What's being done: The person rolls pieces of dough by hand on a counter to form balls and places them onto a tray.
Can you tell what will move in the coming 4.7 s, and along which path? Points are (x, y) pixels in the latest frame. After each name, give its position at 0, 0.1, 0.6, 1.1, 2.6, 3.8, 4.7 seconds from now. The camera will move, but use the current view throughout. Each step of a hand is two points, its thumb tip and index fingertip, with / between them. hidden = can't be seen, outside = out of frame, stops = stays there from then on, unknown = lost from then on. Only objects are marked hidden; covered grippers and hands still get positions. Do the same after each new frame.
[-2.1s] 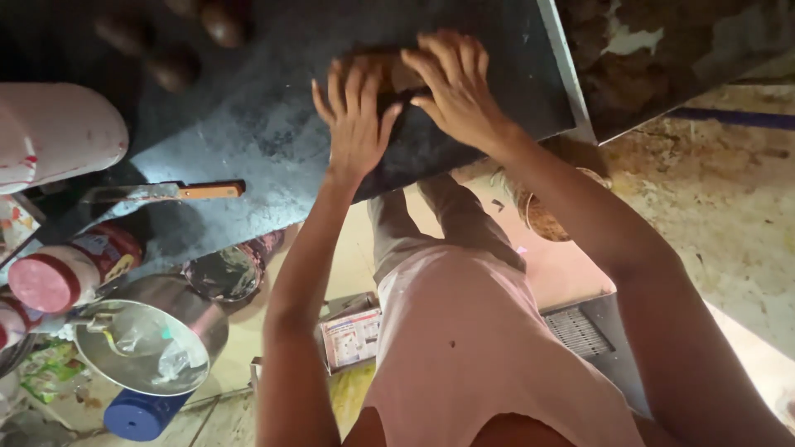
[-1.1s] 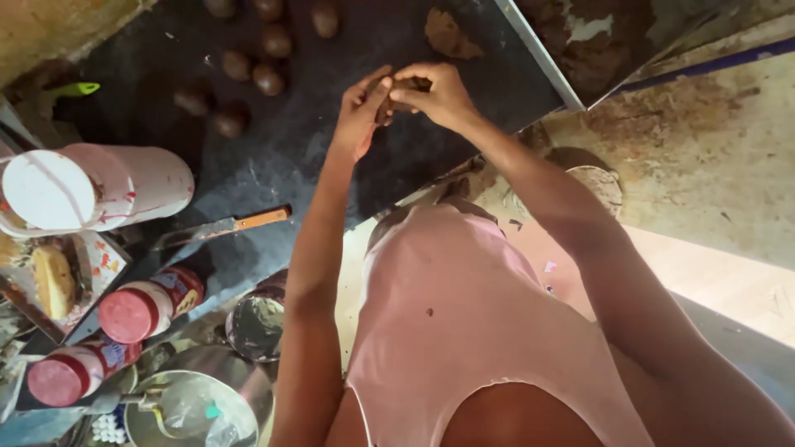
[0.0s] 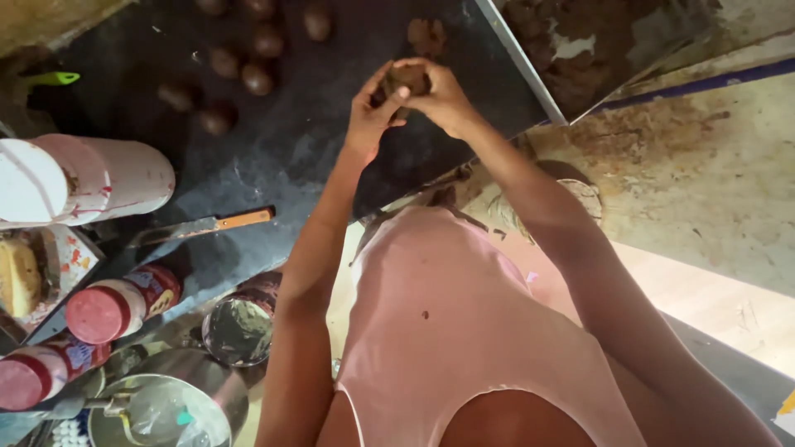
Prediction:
brown dough ball: (400, 84) (399, 89) (306, 152) hidden hidden (347, 147) (351, 146)
brown dough ball: hidden hidden (384, 128) hidden hidden hidden (437, 87)
left hand: (394, 89)/(388, 68) (407, 93)/(401, 71) (326, 174)/(317, 151) (329, 112)/(308, 86) (366, 161)/(351, 136) (363, 166)/(352, 144) (341, 109)/(353, 130)
right hand: (402, 94)/(402, 69) (400, 95)/(401, 77) (380, 152)/(372, 122) (343, 62)/(355, 36) unknown

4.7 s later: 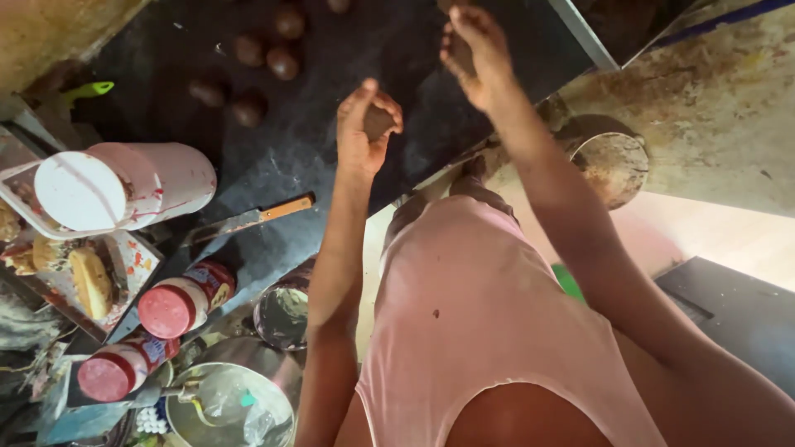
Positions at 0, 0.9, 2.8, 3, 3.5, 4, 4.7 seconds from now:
brown dough ball: (376, 120) (396, 109) (342, 164) (318, 181) (347, 123) hidden hidden
brown dough ball: (461, 52) (431, 77) hidden hidden (471, 70) hidden hidden
left hand: (364, 83)/(377, 104) (397, 102)/(395, 93) (333, 153)/(336, 141) (294, 166)/(305, 163) (304, 84)/(334, 106) (418, 134)/(405, 103) (368, 85)/(346, 61)
right hand: (459, 28)/(458, 18) (419, 88)/(417, 68) unknown

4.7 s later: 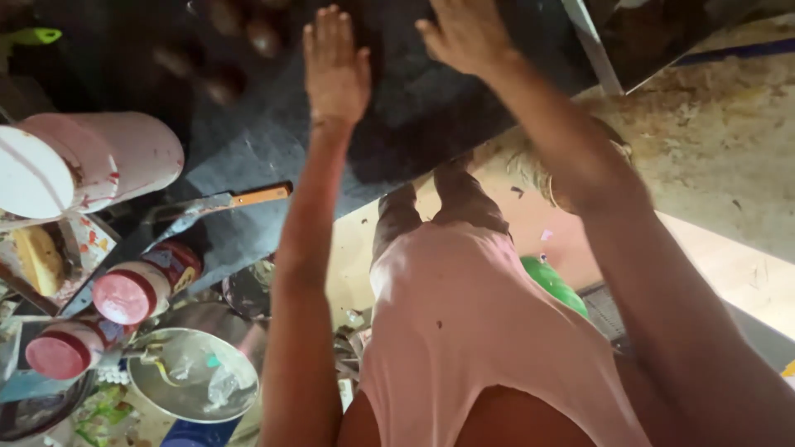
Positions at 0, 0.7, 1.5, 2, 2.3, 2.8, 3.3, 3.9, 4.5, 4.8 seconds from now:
brown dough ball: hidden (331, 135) hidden hidden (330, 131) (332, 128) (328, 119) (341, 150) (335, 139) (332, 133)
brown dough ball: hidden (457, 115) hidden hidden (455, 104) (464, 105) (462, 93) (447, 129) (451, 112) (453, 102)
left hand: (365, 59)/(343, 27) (337, 153)/(318, 122) (384, 131)/(370, 99) (379, 124)/(362, 94) (336, 151)/(320, 118) (340, 150)/(323, 117) (333, 137)/(316, 106) (360, 177)/(346, 146) (378, 143)/(363, 110) (336, 145)/(315, 113)
right hand: (427, 42)/outside (456, 139)/(452, 98) (396, 123)/(393, 80) (396, 118)/(398, 72) (460, 129)/(460, 84) (473, 132)/(472, 87) (463, 115)/(464, 68) (436, 168)/(440, 122) (392, 143)/(388, 102) (463, 126)/(460, 86)

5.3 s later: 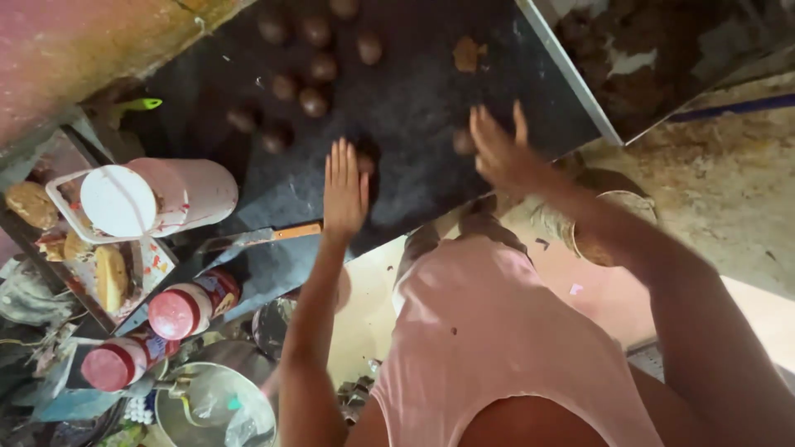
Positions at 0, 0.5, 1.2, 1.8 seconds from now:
brown dough ball: (363, 163) (355, 166) (351, 178) (348, 188)
brown dough ball: (465, 142) (459, 138) (460, 152) (462, 164)
left hand: (369, 175)/(352, 147) (359, 178)/(345, 150) (407, 202)/(400, 174) (373, 201)/(349, 177)
right hand: (468, 154)/(466, 113) (462, 153)/(463, 115) (435, 193)/(429, 160) (450, 181)/(459, 140)

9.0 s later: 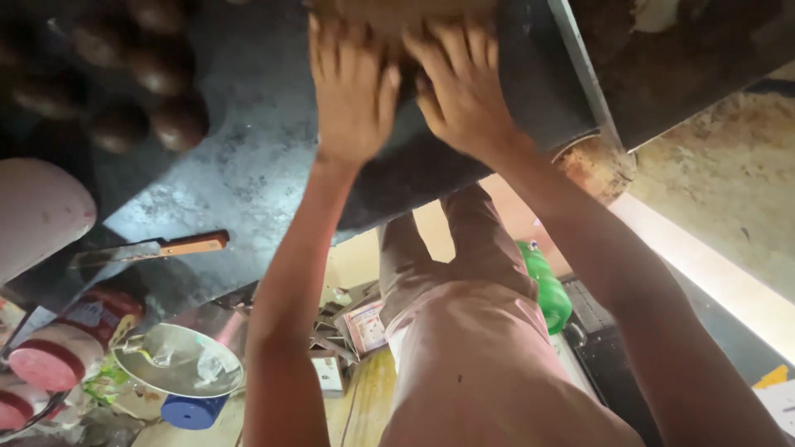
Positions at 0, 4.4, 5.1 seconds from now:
large brown dough lump: (400, 19) outside outside
left hand: (393, 70)/(377, 36) outside (355, 18)/outside
right hand: (420, 89)/(414, 43) (365, 19)/outside outside

